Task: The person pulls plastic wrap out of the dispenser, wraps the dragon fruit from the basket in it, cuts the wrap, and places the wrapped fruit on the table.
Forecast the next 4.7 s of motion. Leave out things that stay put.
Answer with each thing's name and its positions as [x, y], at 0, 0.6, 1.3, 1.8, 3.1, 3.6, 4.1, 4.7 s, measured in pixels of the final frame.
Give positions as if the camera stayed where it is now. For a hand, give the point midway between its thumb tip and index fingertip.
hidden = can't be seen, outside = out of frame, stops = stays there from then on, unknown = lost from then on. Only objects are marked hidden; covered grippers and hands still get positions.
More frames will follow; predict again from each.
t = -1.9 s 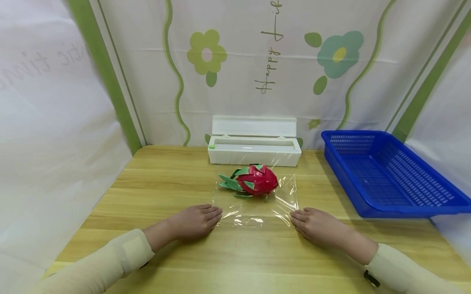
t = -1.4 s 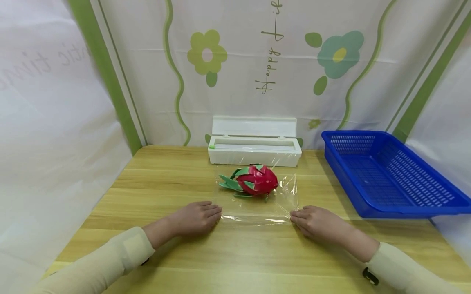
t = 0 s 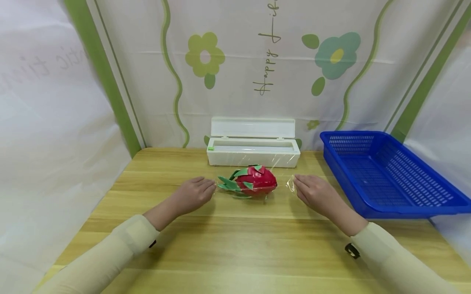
left hand: [213, 190] [212, 186] [232, 199] [237, 207] [238, 203] unknown
right hand: [296, 185] [293, 179] [293, 179] [293, 178] [302, 181] [283, 198] [275, 198] [274, 191]

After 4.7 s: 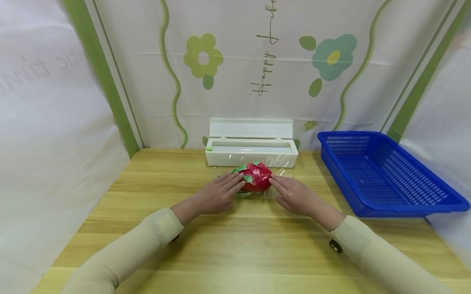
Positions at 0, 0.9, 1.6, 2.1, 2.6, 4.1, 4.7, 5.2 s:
left hand: [239, 197] [242, 188] [244, 184] [246, 182] [245, 173] [242, 178] stops
right hand: [272, 191] [271, 185] [266, 180] [264, 178] [264, 174] [261, 175] stops

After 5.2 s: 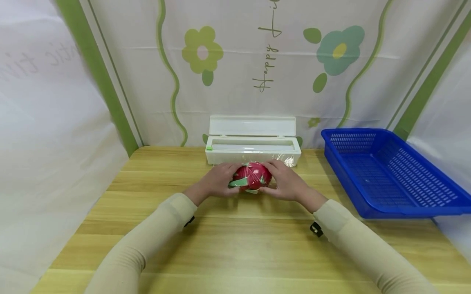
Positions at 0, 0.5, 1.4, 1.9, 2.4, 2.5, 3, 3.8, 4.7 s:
right hand: [261, 178] [259, 180] [257, 177] [257, 176] [257, 177] [257, 177] [256, 175] [255, 172] [255, 168]

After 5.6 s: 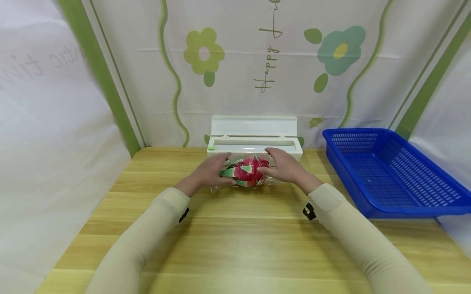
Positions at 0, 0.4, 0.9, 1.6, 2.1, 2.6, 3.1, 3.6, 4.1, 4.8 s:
left hand: [232, 168] [219, 161] [209, 155] stops
right hand: [262, 159] [259, 149] [246, 144] [226, 147] [218, 149] [214, 149] [212, 151] [214, 152] stops

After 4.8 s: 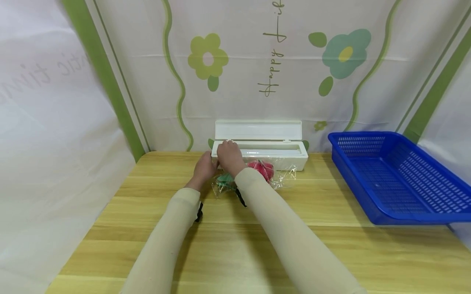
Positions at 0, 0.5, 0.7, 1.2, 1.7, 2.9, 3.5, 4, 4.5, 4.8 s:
right hand: [221, 157] [223, 156] [223, 156] [223, 157] [226, 156] [236, 154] [239, 155] [253, 153] [261, 153] [261, 153]

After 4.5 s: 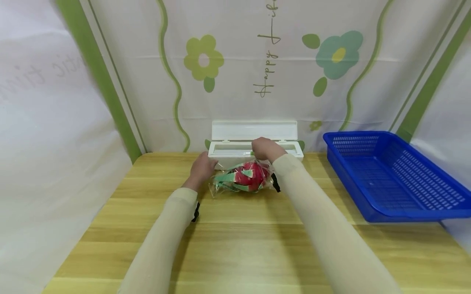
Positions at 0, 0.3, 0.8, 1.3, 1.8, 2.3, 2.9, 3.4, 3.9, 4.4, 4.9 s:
small green slide cutter: hidden hidden hidden hidden [276, 153] [279, 154] [285, 153] [294, 154] [299, 152] stops
right hand: [257, 153] [257, 153] [257, 154] [269, 154] [279, 154] [284, 154] [292, 155] [301, 155] stops

